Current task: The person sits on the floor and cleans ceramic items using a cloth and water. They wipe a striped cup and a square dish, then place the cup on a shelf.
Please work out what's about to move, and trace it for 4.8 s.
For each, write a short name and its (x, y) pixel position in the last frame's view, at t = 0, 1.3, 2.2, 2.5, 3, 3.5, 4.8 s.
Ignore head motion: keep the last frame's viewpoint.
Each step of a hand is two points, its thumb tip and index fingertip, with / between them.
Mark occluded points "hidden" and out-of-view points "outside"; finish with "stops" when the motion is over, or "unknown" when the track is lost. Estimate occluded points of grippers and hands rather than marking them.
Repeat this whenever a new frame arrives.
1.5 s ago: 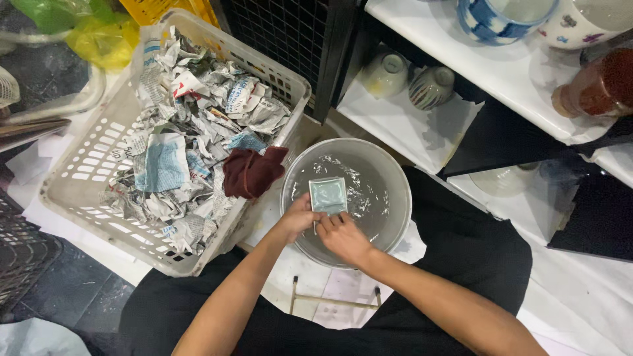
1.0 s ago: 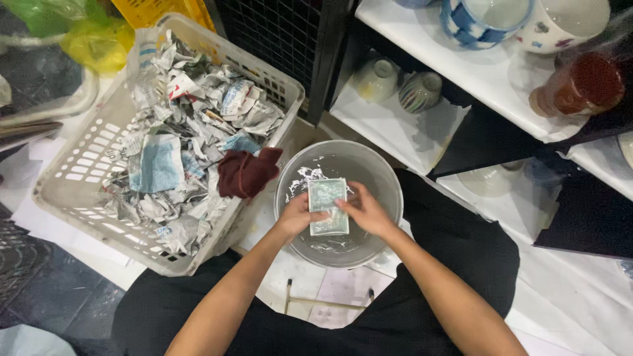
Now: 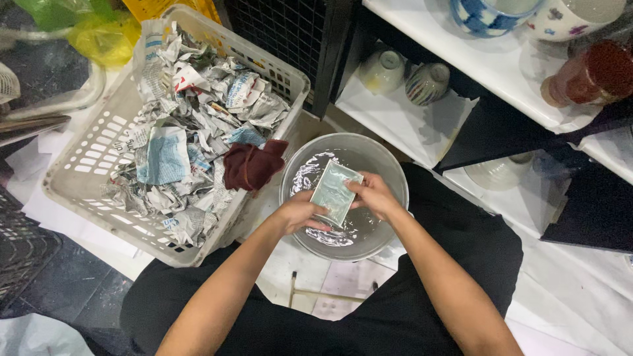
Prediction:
pale green rectangular ceramic dish: (335, 193) (338, 206) (332, 201) (325, 197) (323, 188) (329, 202) (349, 200)
left hand: (327, 210)/(333, 199) (330, 209)/(336, 202) (318, 186)/(311, 175) (312, 182)/(311, 180) (314, 190)/(302, 170) (319, 185)/(316, 183) (335, 193)/(335, 188)
right hand: (347, 183)/(343, 181) (342, 181)/(345, 181) (341, 194)/(351, 196) (338, 198)/(337, 199) (337, 192)/(333, 189) (331, 186)/(332, 192) (350, 189)/(332, 202)

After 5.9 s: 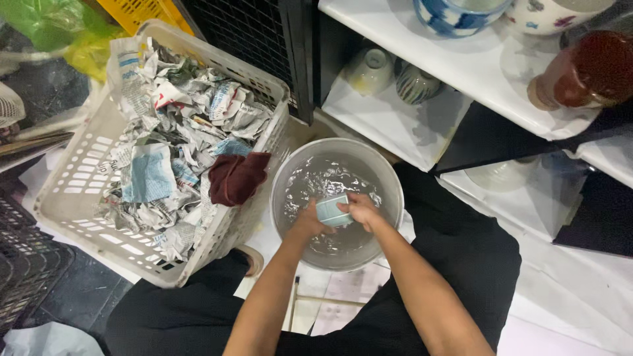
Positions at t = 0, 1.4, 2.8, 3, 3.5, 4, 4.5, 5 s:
pale green rectangular ceramic dish: (333, 211) (327, 206) (324, 199) (326, 200) (333, 198) (329, 201) (322, 200) (328, 200)
left hand: (335, 235)/(311, 195) (319, 201)/(318, 216) (321, 220)/(315, 209) (320, 211)/(313, 207) (331, 197)/(328, 215) (325, 201)/(321, 188) (309, 191)/(307, 192) (317, 202)/(311, 203)
right hand: (338, 205)/(345, 195) (326, 200)/(327, 204) (332, 185)/(325, 200) (341, 188)/(343, 193) (338, 188)/(344, 197) (331, 194)/(330, 187) (328, 204)/(337, 198) (337, 191)/(340, 184)

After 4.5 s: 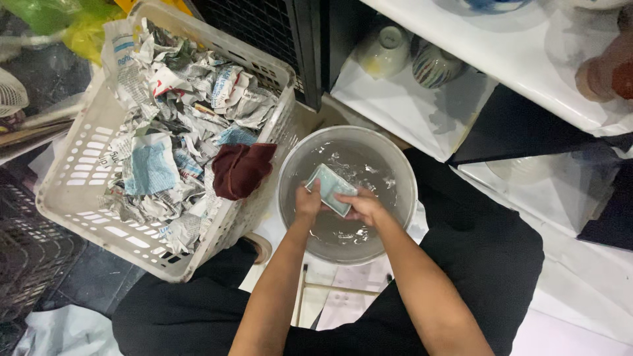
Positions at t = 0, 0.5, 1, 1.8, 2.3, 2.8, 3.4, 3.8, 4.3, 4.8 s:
pale green rectangular ceramic dish: (332, 190) (338, 190) (335, 195) (330, 215) (333, 207) (331, 218) (332, 204) (331, 208) (325, 201) (331, 196)
left hand: (318, 180)/(317, 182) (327, 192)/(321, 192) (318, 189)/(309, 179) (309, 237)/(309, 216) (312, 225)/(309, 191) (331, 233)/(329, 211) (324, 221)/(315, 212) (331, 226)/(324, 207) (327, 220)/(319, 198) (324, 214)/(323, 188)
right hand: (338, 194)/(347, 188) (348, 181)/(351, 174) (343, 195)/(350, 182) (358, 206)/(341, 192) (355, 212)/(336, 196) (349, 187)/(333, 166) (339, 220)/(326, 194) (332, 216)/(323, 174) (328, 208)/(335, 169) (326, 197)/(325, 181)

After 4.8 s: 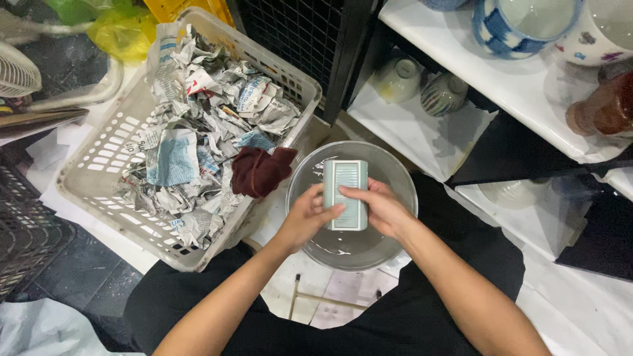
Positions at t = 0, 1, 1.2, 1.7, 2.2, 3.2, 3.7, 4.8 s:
pale green rectangular ceramic dish: (346, 195) (348, 196) (349, 195) (347, 190) (324, 200) (329, 179) (303, 195) (332, 190)
maroon cloth: (261, 170) (262, 170) (257, 171) (241, 150) (268, 190) (280, 188) (277, 202) (302, 194)
left hand: (340, 210)/(338, 188) (254, 170)/(244, 176) (244, 159)/(236, 160) (198, 140)/(208, 123) (268, 191)/(276, 160) (274, 181)/(305, 165) (263, 177)/(300, 171) (311, 182)/(314, 176)
right hand: (344, 194)/(341, 181) (338, 196)/(342, 181) (338, 194)/(342, 180) (337, 189)/(337, 174) (326, 211)/(319, 186) (319, 192)/(327, 169) (299, 226)/(293, 190) (338, 195)/(347, 154)

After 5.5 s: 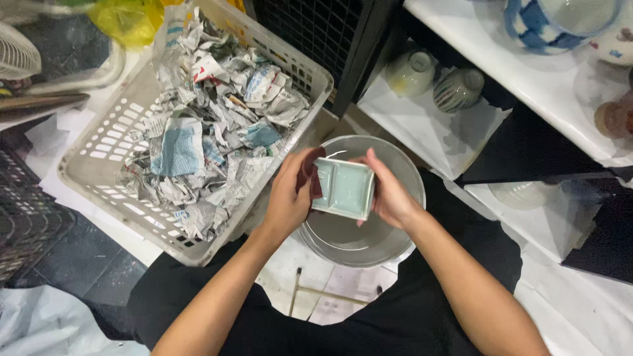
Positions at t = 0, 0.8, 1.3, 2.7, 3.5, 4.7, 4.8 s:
pale green rectangular ceramic dish: (339, 188) (343, 187) (343, 181) (340, 161) (347, 166) (343, 158) (341, 160)
maroon cloth: (310, 178) (310, 174) (316, 190) (299, 175) (322, 182) stops
left hand: (309, 171)/(314, 147) (315, 169)/(314, 150) (325, 178)/(329, 178) (273, 151)/(308, 147) (303, 173)/(338, 187) (358, 227)/(342, 191) (352, 225)/(339, 196)
right hand: (373, 149)/(342, 164) (361, 170)/(322, 190) (369, 171)/(327, 185) (334, 198)/(358, 132) (349, 183)/(343, 153) (366, 157)/(326, 164) (364, 160)/(325, 164)

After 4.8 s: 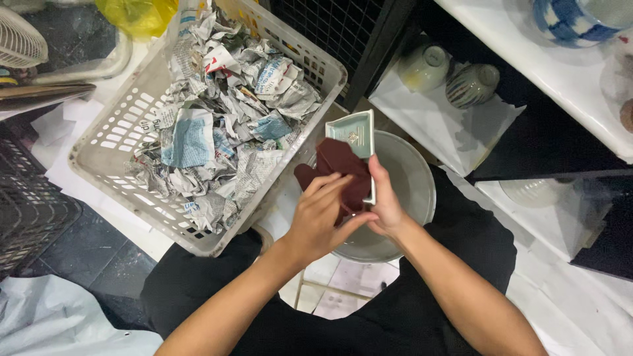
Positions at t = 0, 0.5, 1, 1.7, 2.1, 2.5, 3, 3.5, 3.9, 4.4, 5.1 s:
pale green rectangular ceramic dish: (354, 155) (356, 162) (365, 156) (368, 154) (365, 153) (357, 152) (362, 154) (359, 156) (354, 153) (361, 156) (374, 149)
maroon cloth: (338, 174) (335, 179) (348, 177) (346, 180) (342, 176) (346, 179) (341, 172) (346, 189) (346, 180) (348, 190) (344, 167)
left hand: (365, 221)/(353, 191) (350, 222)/(352, 204) (370, 216)/(357, 173) (362, 213)/(354, 190) (362, 210)/(351, 171) (366, 218)/(363, 191) (360, 204)/(351, 174) (362, 214)/(359, 184) (366, 216)/(357, 172) (357, 207)/(363, 185) (357, 202)/(351, 167)
right hand: (377, 155)/(337, 159) (391, 158)/(348, 160) (399, 160)/(351, 152) (401, 146)/(349, 141) (397, 142)/(341, 149) (383, 149)/(332, 150) (396, 145)/(348, 145) (387, 148)/(340, 148) (385, 143)/(332, 153) (389, 142)/(338, 149) (409, 140)/(355, 136)

